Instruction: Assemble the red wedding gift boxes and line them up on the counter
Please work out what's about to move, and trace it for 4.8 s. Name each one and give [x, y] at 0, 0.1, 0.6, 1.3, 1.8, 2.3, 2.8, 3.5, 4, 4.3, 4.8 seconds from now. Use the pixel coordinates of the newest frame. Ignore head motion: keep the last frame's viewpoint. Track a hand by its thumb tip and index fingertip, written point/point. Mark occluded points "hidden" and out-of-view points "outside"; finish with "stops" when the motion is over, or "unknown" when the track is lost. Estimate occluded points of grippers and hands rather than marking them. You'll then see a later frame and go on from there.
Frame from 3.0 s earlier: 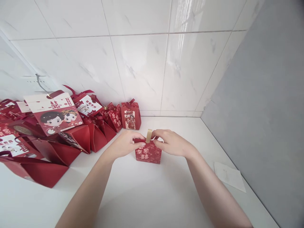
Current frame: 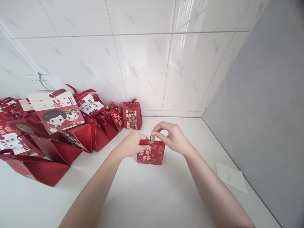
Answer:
red floral gift box with gold ribbon: [151, 153] [151, 153] [151, 152] [149, 151] [146, 151] [142, 151] [141, 139] [144, 148] [146, 150] [145, 152] [138, 149]
left hand: [150, 146]/[144, 149] [149, 147]/[148, 148] [153, 141]/[149, 145] [147, 142]/[145, 147] [149, 140]/[150, 141] [139, 137]/[137, 126] [132, 137]/[135, 132] [132, 145]/[139, 139] [132, 151]/[134, 145] [149, 168]/[134, 143] [132, 152]/[137, 143]
right hand: [154, 132]/[155, 136] [151, 133]/[152, 136] [155, 137]/[146, 132] [164, 135]/[163, 138] [164, 139]/[158, 141] [152, 149]/[147, 140] [154, 133]/[146, 135] [154, 145]/[150, 146] [158, 153]/[154, 155] [152, 159]/[149, 151] [143, 172]/[150, 145]

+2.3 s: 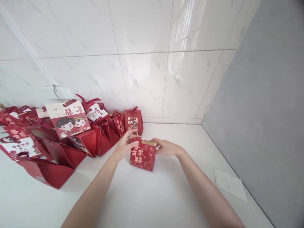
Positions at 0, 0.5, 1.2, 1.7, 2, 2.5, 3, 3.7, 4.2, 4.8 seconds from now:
red floral gift box with gold ribbon: [143, 155] [142, 144] [145, 153] [147, 155] [146, 157] [139, 154] [142, 147] [145, 154] [145, 157] [140, 157]
left hand: [140, 142]/[138, 132] [134, 142]/[137, 138] [133, 150]/[140, 144] [134, 156]/[136, 150] [149, 173]/[135, 147] [133, 156]/[138, 148] [131, 157]/[135, 151] [134, 159]/[137, 159] [132, 159]/[131, 151] [130, 159]/[132, 151]
right hand: [152, 154]/[147, 146] [154, 139]/[147, 140] [154, 150]/[151, 151] [158, 158]/[154, 160] [151, 163]/[149, 156] [144, 176]/[150, 150] [150, 164]/[158, 146] [155, 160]/[156, 163] [155, 163]/[157, 158] [150, 162]/[151, 153]

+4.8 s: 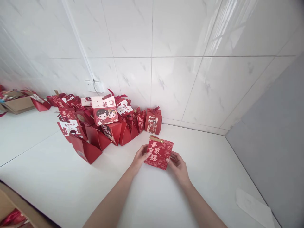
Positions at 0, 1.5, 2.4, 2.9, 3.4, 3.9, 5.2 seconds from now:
red floral gift box with gold ribbon: [159, 153] [153, 157] [153, 157] [154, 157] [159, 132] [162, 135] [159, 132]
left hand: [150, 152]/[151, 145] [149, 150]/[151, 149] [153, 149]/[152, 152] [154, 149]/[154, 152] [157, 145]/[160, 147] [161, 149]/[162, 152] [158, 141]/[159, 144]
right hand: [168, 159]/[169, 152] [168, 146]/[166, 148] [170, 147]/[166, 149] [169, 150]/[165, 152] [165, 143]/[163, 144] [168, 149]/[167, 150] [163, 142]/[161, 140]

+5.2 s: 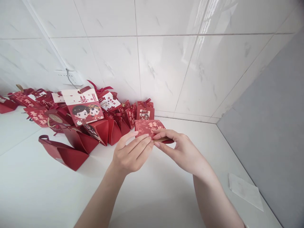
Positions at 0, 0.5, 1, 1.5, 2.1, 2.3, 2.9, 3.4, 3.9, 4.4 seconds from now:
red floral gift box with gold ribbon: [151, 130] [152, 130] [150, 129] [149, 129] [153, 145] [153, 144] [155, 148] [155, 149] [146, 158] [145, 160]
left hand: [151, 142]/[152, 146] [150, 150]/[151, 157] [150, 147]/[153, 151] [150, 145]/[153, 148] [150, 148]/[150, 152] [148, 149]/[147, 156] [148, 152]/[147, 161] [151, 151]/[150, 155] [146, 147]/[146, 148] [144, 154]/[145, 153]
right hand: [157, 143]/[154, 140] [156, 149]/[154, 147] [156, 146]/[153, 143] [157, 143]/[153, 143] [158, 150]/[155, 152] [158, 154]/[155, 154] [159, 158]/[154, 156] [160, 154]/[155, 154] [156, 144]/[152, 146] [161, 153]/[154, 149]

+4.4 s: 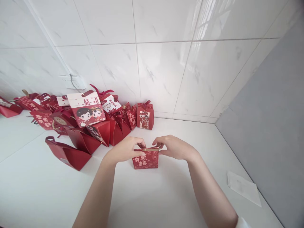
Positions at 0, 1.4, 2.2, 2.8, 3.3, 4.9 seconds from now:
red floral gift box with gold ribbon: [146, 158] [139, 152] [126, 146] [91, 184] [105, 210] hidden
left hand: [144, 153]/[145, 152] [144, 158]/[139, 128] [128, 151]/[123, 139] [89, 205]/[93, 169] [87, 213]/[98, 191] unknown
right hand: [160, 151]/[153, 147] [152, 159]/[151, 160] [152, 147]/[147, 135] [148, 160]/[143, 152] [109, 227]/[99, 195] [151, 167]/[150, 161]

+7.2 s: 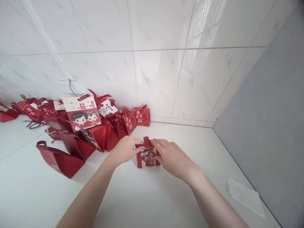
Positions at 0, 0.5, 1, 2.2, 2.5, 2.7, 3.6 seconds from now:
left hand: [144, 146]/[141, 152] [146, 146]/[146, 149] [146, 145]/[149, 146] [144, 143]/[149, 146] [146, 145]/[149, 146] [150, 147]/[147, 149] [142, 143]/[143, 146]
right hand: [158, 154]/[150, 142] [158, 144]/[158, 150] [158, 143]/[157, 147] [154, 144]/[156, 148] [153, 144]/[153, 148] [152, 145]/[152, 149] [156, 144]/[146, 137]

